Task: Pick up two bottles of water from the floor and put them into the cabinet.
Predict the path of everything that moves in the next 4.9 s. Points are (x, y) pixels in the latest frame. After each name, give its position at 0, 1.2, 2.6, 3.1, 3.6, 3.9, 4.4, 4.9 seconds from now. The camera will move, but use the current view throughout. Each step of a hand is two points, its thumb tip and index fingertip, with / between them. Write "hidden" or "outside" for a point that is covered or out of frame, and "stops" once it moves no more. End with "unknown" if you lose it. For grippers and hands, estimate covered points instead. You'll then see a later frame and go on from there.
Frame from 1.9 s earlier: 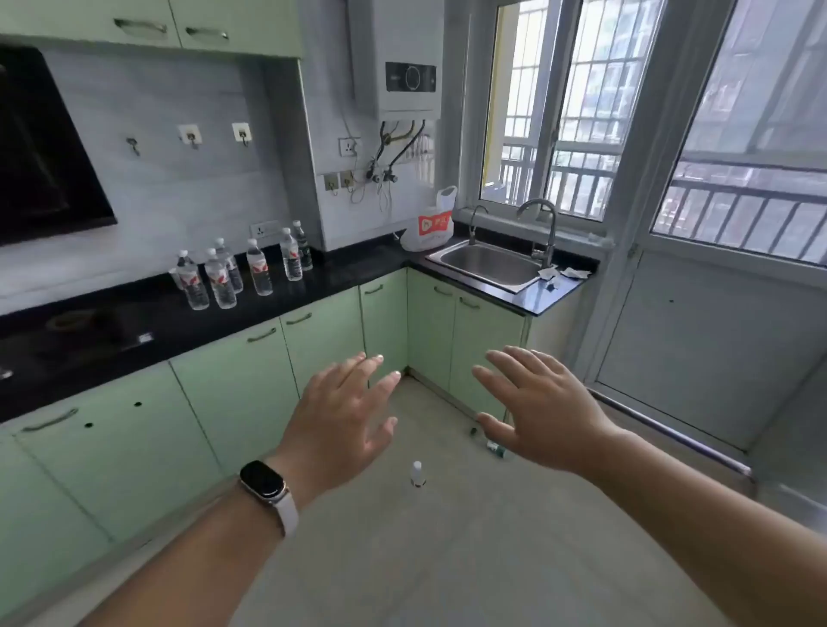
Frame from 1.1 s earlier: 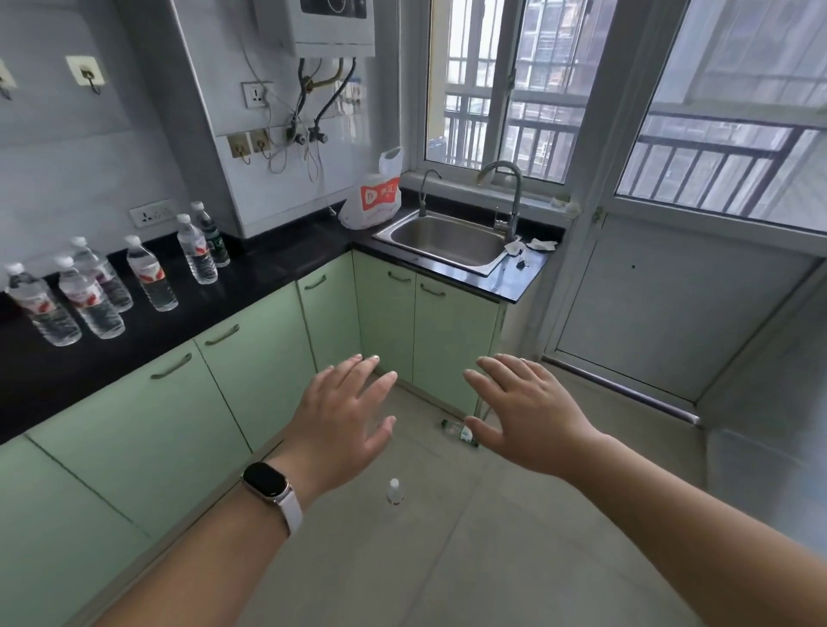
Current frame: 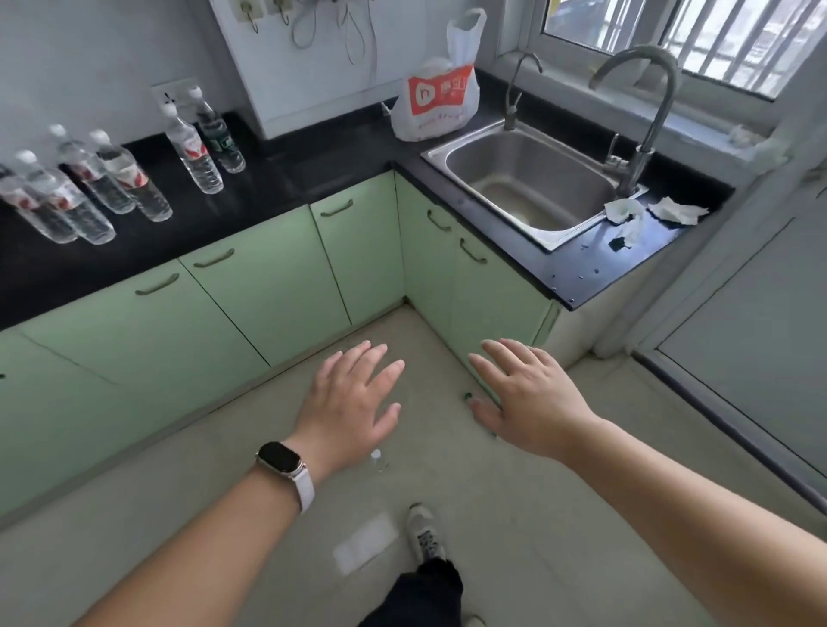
white-capped water bottle with red label: (377, 460) (377, 460) (387, 436) (380, 414) (343, 397) (273, 401) (95, 398) outside
green-capped water bottle: (481, 411) (481, 411) (469, 411) (456, 387) (411, 343) (351, 331) (195, 329) (73, 335)
left hand: (390, 407)/(388, 374) (394, 440)/(377, 433) (396, 430)/(377, 433) (392, 413)/(373, 413) (358, 399)/(331, 393) (295, 400)/(262, 396) (125, 388)/(74, 393) (35, 408)/outside
right hand: (475, 401)/(480, 365) (460, 407)/(459, 389) (459, 417)/(463, 400) (445, 393)/(447, 371) (400, 355)/(395, 321) (338, 346)/(331, 303) (178, 352)/(172, 292) (65, 365)/(49, 312)

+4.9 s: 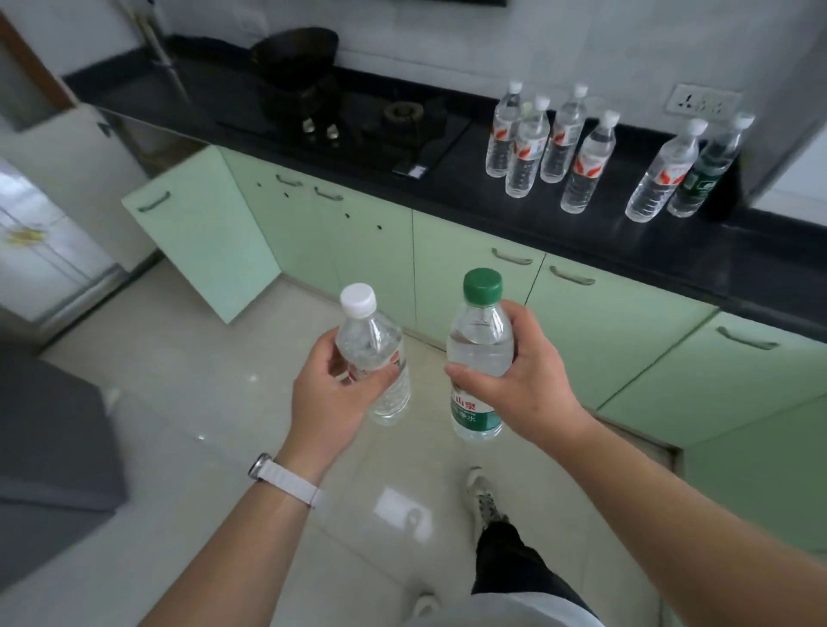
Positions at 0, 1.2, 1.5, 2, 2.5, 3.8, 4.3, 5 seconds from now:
white-capped water bottle with red label: (375, 356) (143, 226) (24, 215) (1, 189) outside outside outside (56, 88)
green-capped water bottle: (479, 357) (225, 185) (110, 164) (73, 156) (34, 117) outside (21, 85) (87, 92)
left hand: (399, 367)/(369, 334) (169, 234)/(130, 213) (52, 214)/(17, 206) (25, 190)/outside outside outside outside (55, 90)/(60, 85)
right hand: (448, 369)/(481, 312) (212, 201)/(210, 165) (101, 183)/(100, 147) (64, 170)/(63, 145) (22, 130)/(25, 109) outside (9, 89)/(23, 79) (79, 92)/(99, 85)

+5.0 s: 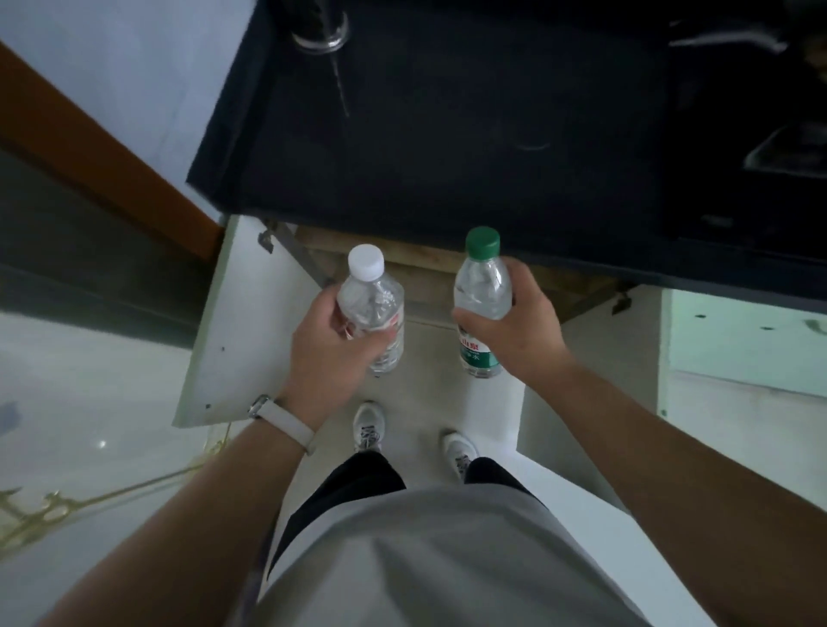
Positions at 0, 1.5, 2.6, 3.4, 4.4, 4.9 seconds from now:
white-capped water bottle with red label: (373, 312) (465, 299) (480, 239) (456, 209) (454, 217) hidden
green-capped water bottle: (482, 305) (499, 309) (524, 251) (505, 216) (495, 217) hidden
left hand: (397, 330)/(370, 293) (473, 301)/(469, 281) (491, 239)/(477, 216) (463, 226)/(447, 202) (451, 259)/(452, 233) (439, 305)/(438, 284)
right hand: (457, 312)/(485, 265) (494, 303)/(512, 289) (512, 248)/(539, 230) (487, 238)/(510, 218) (481, 257)/(495, 234) (482, 316)/(492, 305)

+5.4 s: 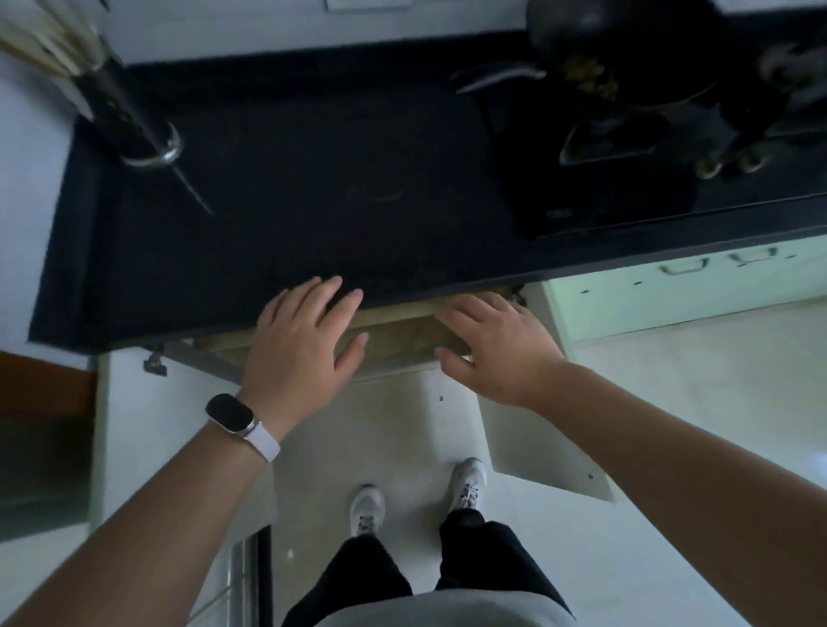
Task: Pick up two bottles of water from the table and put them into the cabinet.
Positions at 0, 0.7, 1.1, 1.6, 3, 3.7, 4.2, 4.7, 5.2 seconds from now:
left hand: (357, 333)/(350, 295) (514, 288)/(529, 222) outside outside outside outside outside outside outside
right hand: (439, 347)/(438, 310) (680, 348)/(699, 275) outside outside outside outside outside outside outside

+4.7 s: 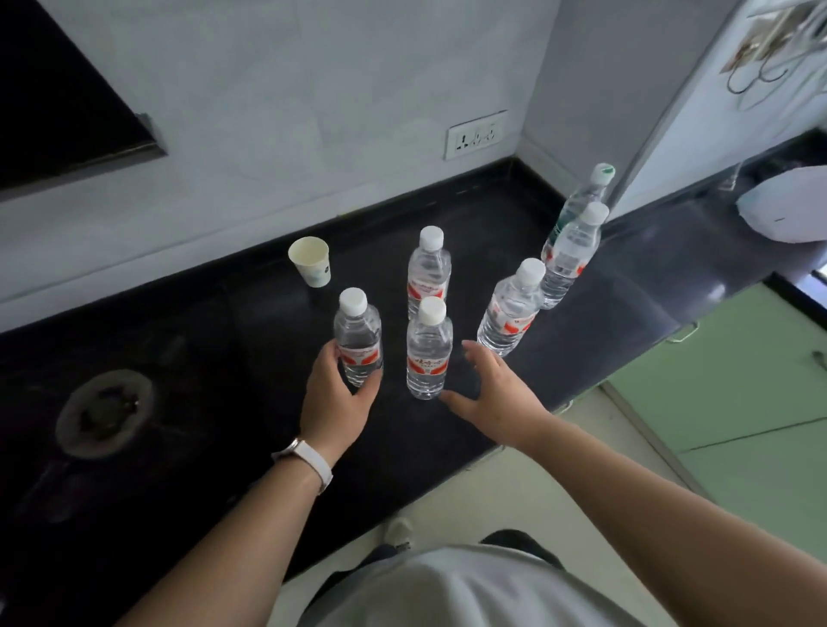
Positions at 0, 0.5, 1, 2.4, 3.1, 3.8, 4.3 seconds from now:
white-capped water bottle with red label: (358, 341) (357, 339) (358, 392) hidden hidden hidden hidden
white-capped water bottle with red label: (429, 350) (426, 349) (424, 353) outside hidden hidden hidden
left hand: (378, 374)/(352, 345) (391, 350)/(353, 324) (397, 391)/(349, 375) unknown
right hand: (439, 396)/(464, 340) (423, 373)/(430, 329) (432, 375)/(428, 337) outside unknown

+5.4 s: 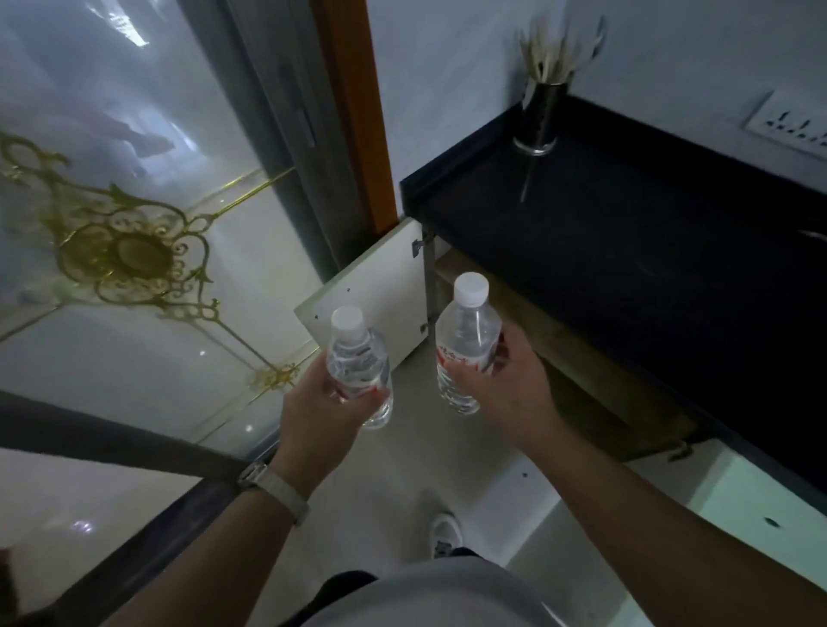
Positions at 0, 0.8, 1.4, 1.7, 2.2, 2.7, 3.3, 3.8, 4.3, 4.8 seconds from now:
white-capped water bottle with red label: (359, 370) (420, 241) (426, 276) (443, 304) (452, 313) (454, 282) (471, 254) (474, 253) (470, 259) (470, 259)
white-capped water bottle with red label: (467, 344) (488, 256) (473, 297) (485, 325) (486, 327) (488, 295) (502, 264) (508, 263) (502, 268) (502, 268)
left hand: (382, 396)/(363, 355) (430, 271)/(428, 245) (432, 301)/(432, 277) (450, 323)/(448, 303) (458, 326)/(455, 309) (464, 293)/(459, 278) (483, 259)/(477, 246) (486, 258)/(478, 242) (470, 284)/(472, 264) (464, 321)/(473, 306)
right hand: (441, 362)/(471, 329) (473, 272)/(505, 259) (458, 307)/(483, 309) (471, 334)/(493, 328) (477, 330)/(497, 319) (481, 298)/(500, 289) (496, 259)/(517, 252) (502, 258)/(520, 252) (499, 286)/(517, 273) (482, 327)/(498, 312)

